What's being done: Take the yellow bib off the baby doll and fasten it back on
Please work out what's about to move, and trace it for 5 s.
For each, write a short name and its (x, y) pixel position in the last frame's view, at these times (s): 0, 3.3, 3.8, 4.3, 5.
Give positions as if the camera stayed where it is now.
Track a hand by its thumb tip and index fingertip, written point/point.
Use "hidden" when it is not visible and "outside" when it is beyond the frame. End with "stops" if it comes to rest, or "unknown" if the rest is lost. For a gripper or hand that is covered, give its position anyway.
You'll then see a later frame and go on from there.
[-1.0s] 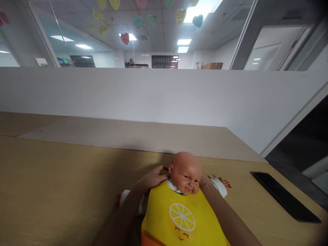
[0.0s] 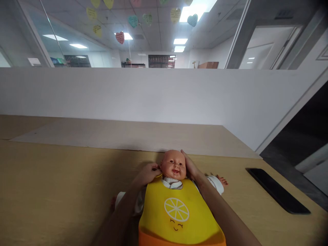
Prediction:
yellow bib with orange pocket: (177, 216) hidden outside outside outside
right hand: (180, 151)/(170, 156) outside outside outside outside

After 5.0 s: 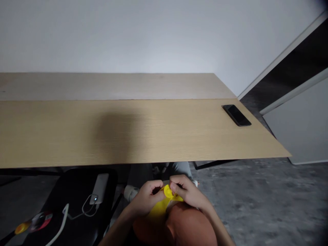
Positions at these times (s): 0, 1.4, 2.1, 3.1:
baby doll: (174, 219) (174, 220) (172, 216) (167, 206)
yellow bib with orange pocket: (163, 202) (163, 204) (160, 199) (147, 203)
left hand: (169, 191)/(164, 198) (171, 193)/(169, 200) (164, 191)/(159, 194) (144, 196)/(147, 187)
right hand: (169, 184)/(177, 193) (169, 183)/(176, 192) (176, 179)/(176, 186) (190, 189)/(189, 190)

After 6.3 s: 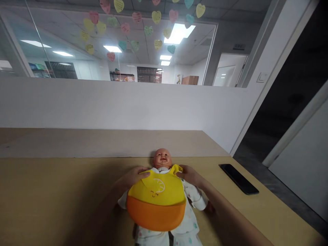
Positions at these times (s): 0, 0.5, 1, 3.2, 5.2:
yellow bib with orange pocket: (156, 196) (158, 196) (157, 199) (168, 194) (168, 198)
right hand: (177, 173)/(174, 172) (180, 169)/(182, 164) (181, 180)/(183, 169) (193, 151)/(191, 155) (178, 173)/(178, 177)

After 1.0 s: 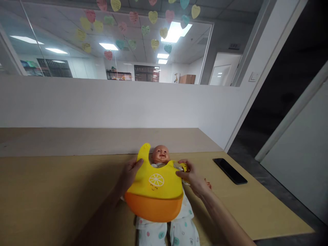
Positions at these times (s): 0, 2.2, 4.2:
yellow bib with orange pocket: (155, 189) (166, 186) (166, 190)
left hand: (146, 160)/(143, 167) (147, 162)/(149, 157) unknown
right hand: (177, 172)/(179, 162) (189, 147)/(187, 151) (175, 167)/(175, 171)

